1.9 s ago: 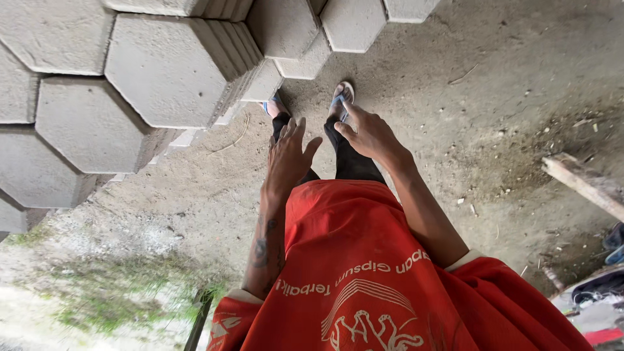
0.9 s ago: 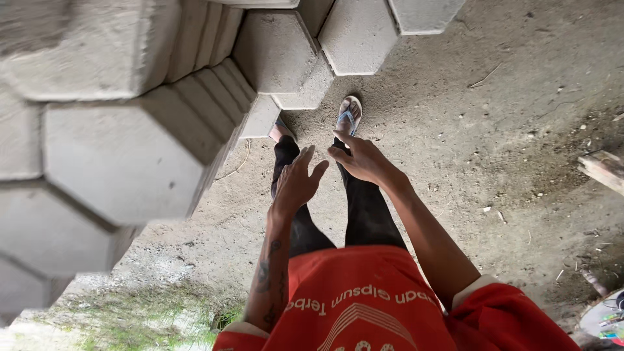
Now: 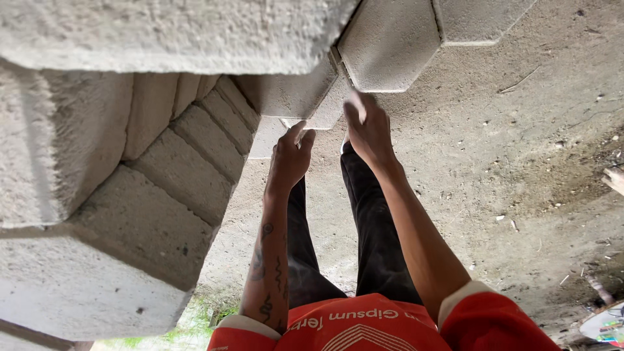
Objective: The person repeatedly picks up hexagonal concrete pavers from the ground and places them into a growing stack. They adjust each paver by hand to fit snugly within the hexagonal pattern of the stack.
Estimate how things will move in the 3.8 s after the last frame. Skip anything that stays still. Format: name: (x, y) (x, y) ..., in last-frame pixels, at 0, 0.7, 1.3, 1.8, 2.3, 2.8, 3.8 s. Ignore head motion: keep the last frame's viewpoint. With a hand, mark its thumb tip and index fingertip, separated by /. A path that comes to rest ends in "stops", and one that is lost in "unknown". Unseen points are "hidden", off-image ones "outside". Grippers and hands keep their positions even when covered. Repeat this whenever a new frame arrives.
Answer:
gray hexagonal concrete paver: (291, 83) (309, 98) (299, 98) (331, 182) outside hidden hidden
left hand: (312, 130)/(305, 121) (283, 128)/(271, 124) (281, 137)/(277, 126) (296, 188)/(282, 175) outside unknown
right hand: (343, 101)/(349, 86) (318, 126)/(332, 118) (311, 75)/(321, 59) (351, 185)/(372, 164) outside unknown

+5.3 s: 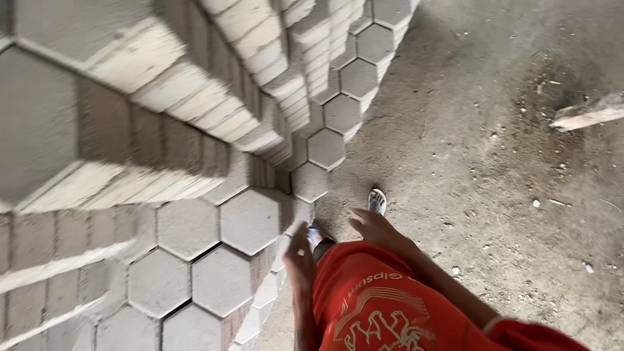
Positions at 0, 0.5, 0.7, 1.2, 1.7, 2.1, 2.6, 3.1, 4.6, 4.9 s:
left hand: (298, 236)/(304, 225) (414, 145)/(392, 135) (465, 142)/(444, 132) (508, 68)/(486, 68) outside outside outside outside outside outside
right hand: (346, 218)/(345, 212) (473, 160)/(471, 153) (523, 116)/(516, 111) (533, 42)/(520, 51) outside outside outside outside outside outside

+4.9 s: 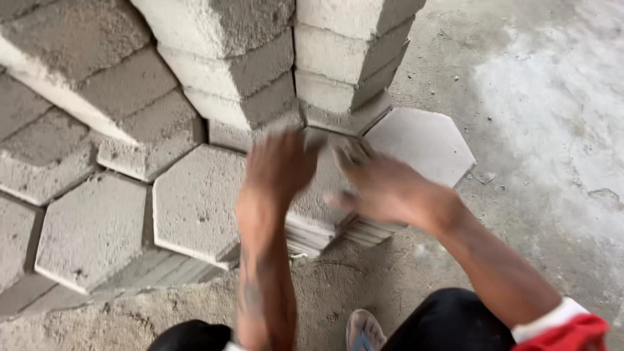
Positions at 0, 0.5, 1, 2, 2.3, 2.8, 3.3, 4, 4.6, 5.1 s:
left hand: (326, 147)/(310, 152) (310, 163)/(313, 158) (303, 138)/(308, 130) (315, 157)/(297, 147) (299, 150)/(295, 143) (326, 148)/(314, 149) (326, 147)/(303, 132) (324, 139)/(309, 140) (342, 158)/(319, 140) (353, 149)/(343, 138)
right hand: (329, 199)/(336, 148) (333, 161)/(343, 130) (333, 148)/(339, 136) (339, 142)/(351, 128) (324, 151)/(333, 151) (333, 149)/(326, 139) (335, 149)/(331, 140) (358, 133)/(361, 127) (365, 130)/(362, 129) (364, 130)/(362, 126)

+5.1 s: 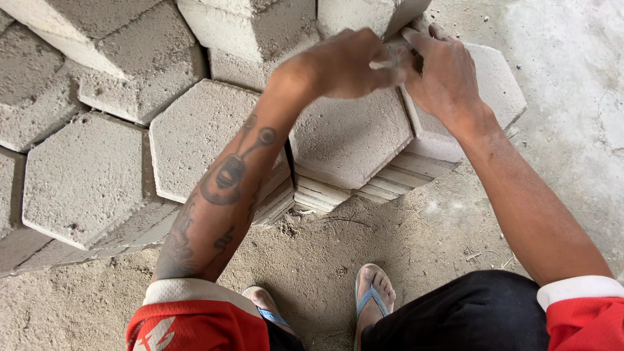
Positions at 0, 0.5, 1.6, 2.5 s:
left hand: (399, 75)/(383, 64) (403, 63)/(390, 67) (314, 46)/(311, 53) (324, 36)/(309, 50)
right hand: (409, 54)/(406, 50) (402, 59)/(408, 49) (376, 88)/(370, 75) (357, 87)/(365, 41)

